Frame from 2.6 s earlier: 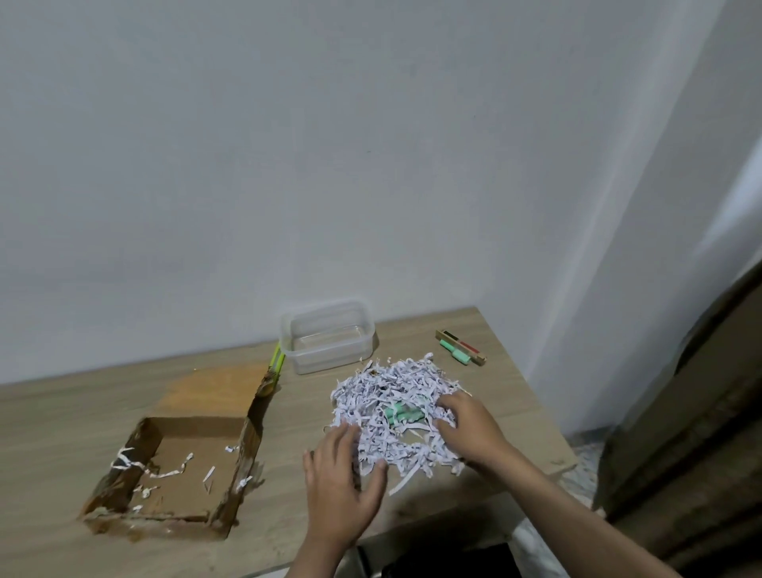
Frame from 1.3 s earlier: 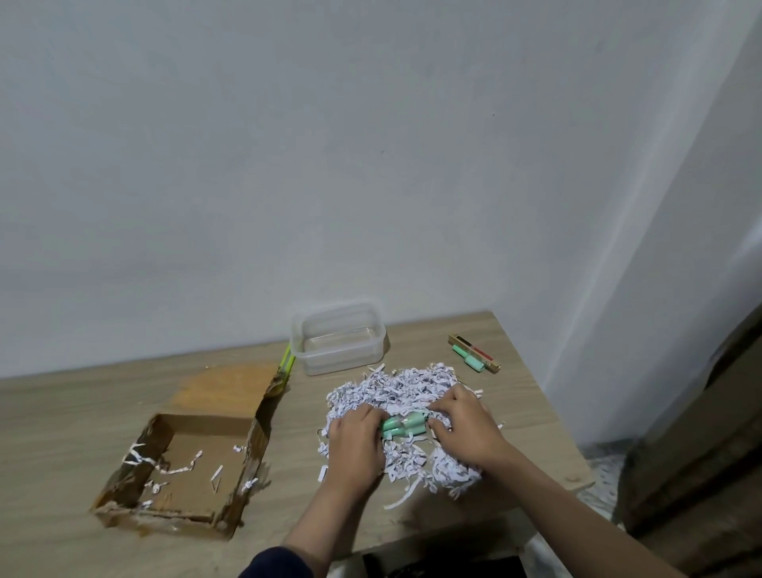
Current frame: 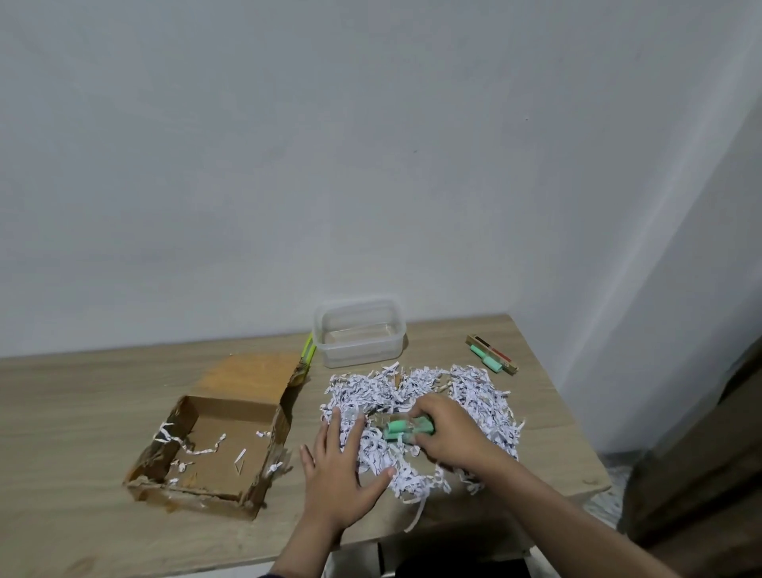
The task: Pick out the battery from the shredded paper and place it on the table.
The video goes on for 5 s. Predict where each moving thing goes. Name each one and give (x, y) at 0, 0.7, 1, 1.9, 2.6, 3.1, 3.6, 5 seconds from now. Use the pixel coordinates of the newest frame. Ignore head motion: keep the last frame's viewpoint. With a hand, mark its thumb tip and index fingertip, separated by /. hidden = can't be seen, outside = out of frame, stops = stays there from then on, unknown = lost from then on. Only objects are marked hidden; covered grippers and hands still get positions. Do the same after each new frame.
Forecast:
green battery pack with brown strip: (407, 427) (426, 412) (424, 406) (438, 403) (409, 419) (391, 421) (406, 408) (512, 327)
left hand: (393, 466)/(363, 411) (394, 468)/(365, 413) (408, 440)/(388, 406) (365, 407)/(356, 399) (398, 424)/(391, 399) (377, 426)/(370, 402) (389, 412)/(381, 394) (381, 455)/(332, 414)
right hand: (405, 434)/(409, 419) (416, 438)/(430, 393) (412, 429)/(425, 393) (426, 424)/(438, 387) (421, 425)/(427, 391) (467, 406)/(460, 400) (426, 426)/(423, 397) (509, 337)/(518, 326)

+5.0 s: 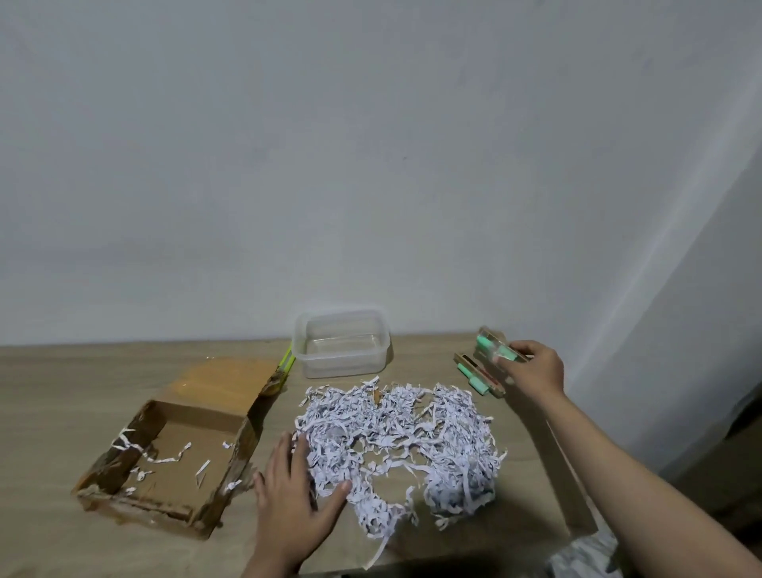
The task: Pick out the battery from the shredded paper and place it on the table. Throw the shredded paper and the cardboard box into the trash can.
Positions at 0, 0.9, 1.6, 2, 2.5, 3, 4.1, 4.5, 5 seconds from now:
pile of white shredded paper: (399, 441) (399, 441) (389, 438) (386, 444) (388, 450) (388, 462) (389, 444) (384, 441) (383, 444)
left hand: (347, 480)/(303, 430) (347, 473)/(304, 430) (370, 426)/(339, 403) (328, 402)/(302, 388) (346, 394)/(341, 380) (373, 561)/(355, 420) (395, 522)/(347, 422) (385, 501)/(345, 419) (388, 488)/(345, 420)
right hand: (495, 359)/(507, 348) (503, 371)/(512, 358) (407, 434)/(427, 415) (443, 390)/(454, 377) (406, 386)/(404, 378) (417, 538)/(399, 414) (405, 505)/(412, 405) (392, 519)/(405, 415) (396, 525)/(410, 415)

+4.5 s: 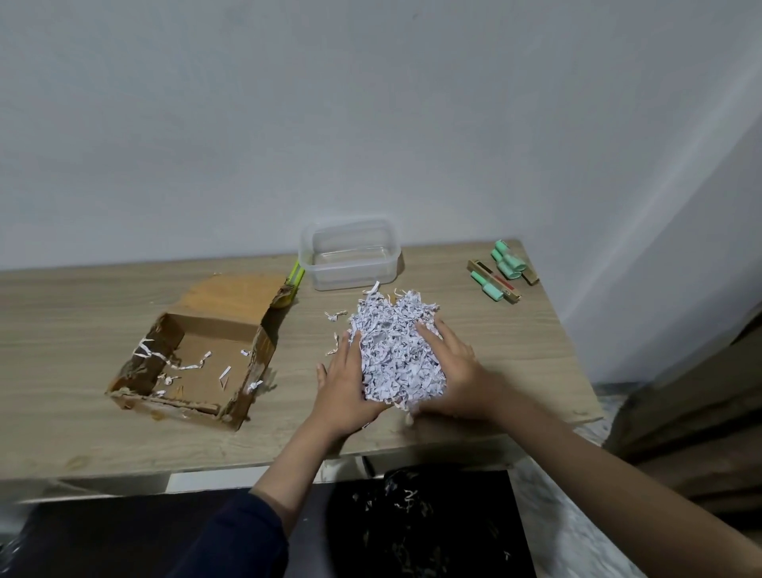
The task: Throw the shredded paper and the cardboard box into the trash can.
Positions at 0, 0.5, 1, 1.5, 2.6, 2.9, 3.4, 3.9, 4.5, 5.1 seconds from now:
pile of white shredded paper: (396, 348) (396, 351) (395, 349) (391, 330) (429, 470) (429, 533) (436, 552) (430, 524) (414, 528) (414, 528)
left hand: (399, 398)/(357, 327) (402, 386)/(357, 327) (381, 349)/(350, 312) (371, 323)/(374, 308) (400, 512)/(413, 476) (396, 567)/(416, 550) (406, 505)/(429, 514) (407, 493)/(415, 505) (346, 389)/(333, 361) (332, 375)/(309, 346)
right hand: (407, 412)/(417, 321) (410, 416)/(422, 320) (395, 381)/(422, 295) (401, 321)/(397, 308) (450, 519)/(439, 487) (442, 570)/(428, 547) (458, 524)/(437, 533) (452, 500)/(442, 509) (389, 403)/(448, 363) (326, 326)/(338, 294)

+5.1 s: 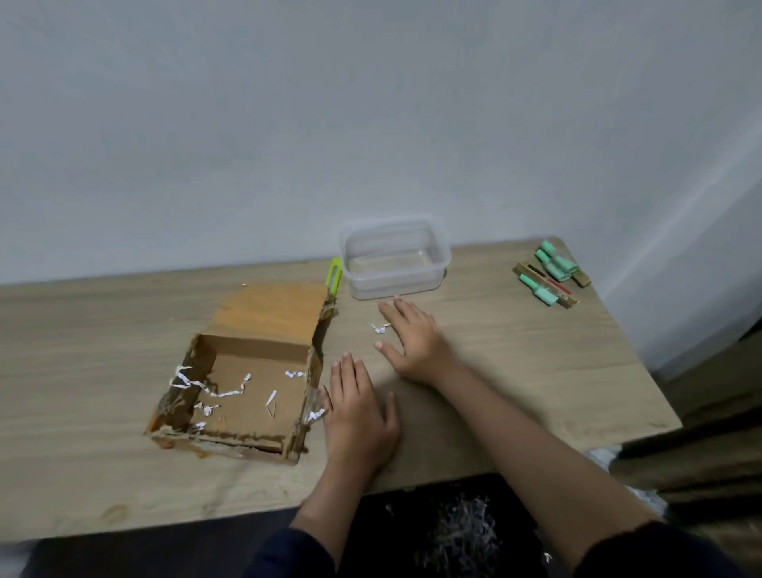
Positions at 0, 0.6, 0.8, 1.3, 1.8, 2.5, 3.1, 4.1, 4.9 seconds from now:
brown cardboard box: (244, 386) (244, 386) (244, 386) (244, 386) (244, 386) (244, 386) (244, 386) (245, 396) (261, 388)
small white paper scraps: (497, 393) (505, 388) (507, 387) (567, 503) hidden hidden hidden hidden hidden
left hand: (391, 394)/(358, 362) (389, 397)/(354, 361) (387, 391)/(354, 355) (389, 394)/(354, 361) (390, 399)/(357, 364) (391, 394)/(356, 358) (388, 391)/(355, 358) (180, 427)/(154, 393) (220, 447)/(184, 373)
right hand: (378, 340)/(383, 303) (442, 366)/(432, 360) (480, 379)/(481, 370) (551, 477)/(545, 477) (535, 460)/(536, 442) (431, 344)/(428, 345) (511, 451)/(497, 444) (341, 406)/(341, 403) (311, 390)/(304, 390)

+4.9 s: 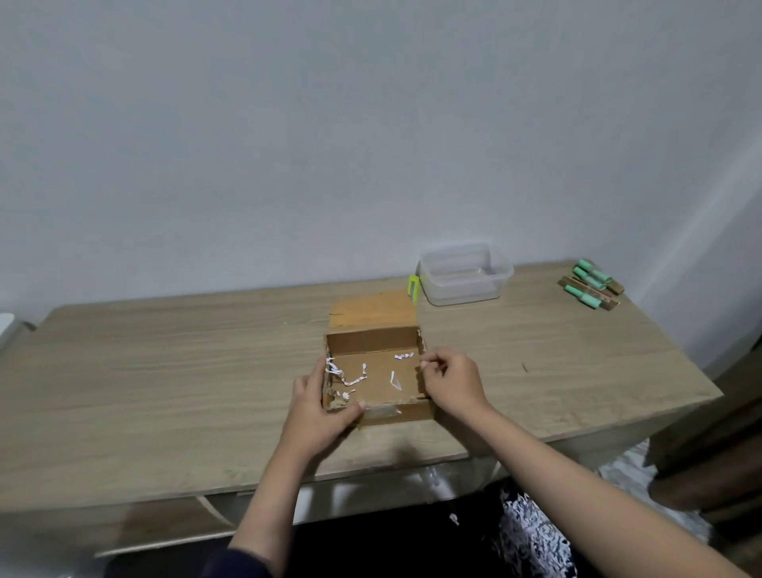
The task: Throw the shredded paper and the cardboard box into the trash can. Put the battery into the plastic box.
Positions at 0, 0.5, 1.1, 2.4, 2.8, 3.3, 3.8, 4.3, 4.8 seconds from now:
green battery pack with brown strip: (595, 277) (595, 277) (595, 277) (595, 277) (595, 277) (595, 277) (595, 277) (581, 271) (527, 239)
green battery pack with red and brown strip: (587, 294) (587, 294) (587, 294) (587, 294) (587, 294) (587, 294) (587, 294) (581, 283) (530, 248)
brown cardboard box: (376, 371) (377, 364) (376, 372) outside outside outside hidden hidden hidden
left hand: (367, 404)/(328, 351) (360, 400)/(325, 355) (357, 403)/(337, 371) outside outside/(551, 546) (548, 458)/(536, 440) (495, 311)/(448, 289) (485, 288)/(438, 273) (485, 286)/(440, 268)
right hand: (428, 364)/(420, 365) (440, 288)/(411, 302) (409, 371)/(417, 340) outside outside/(696, 575) (611, 460)/(604, 441) (600, 307)/(602, 290) (574, 296)/(574, 275) (523, 262)/(520, 240)

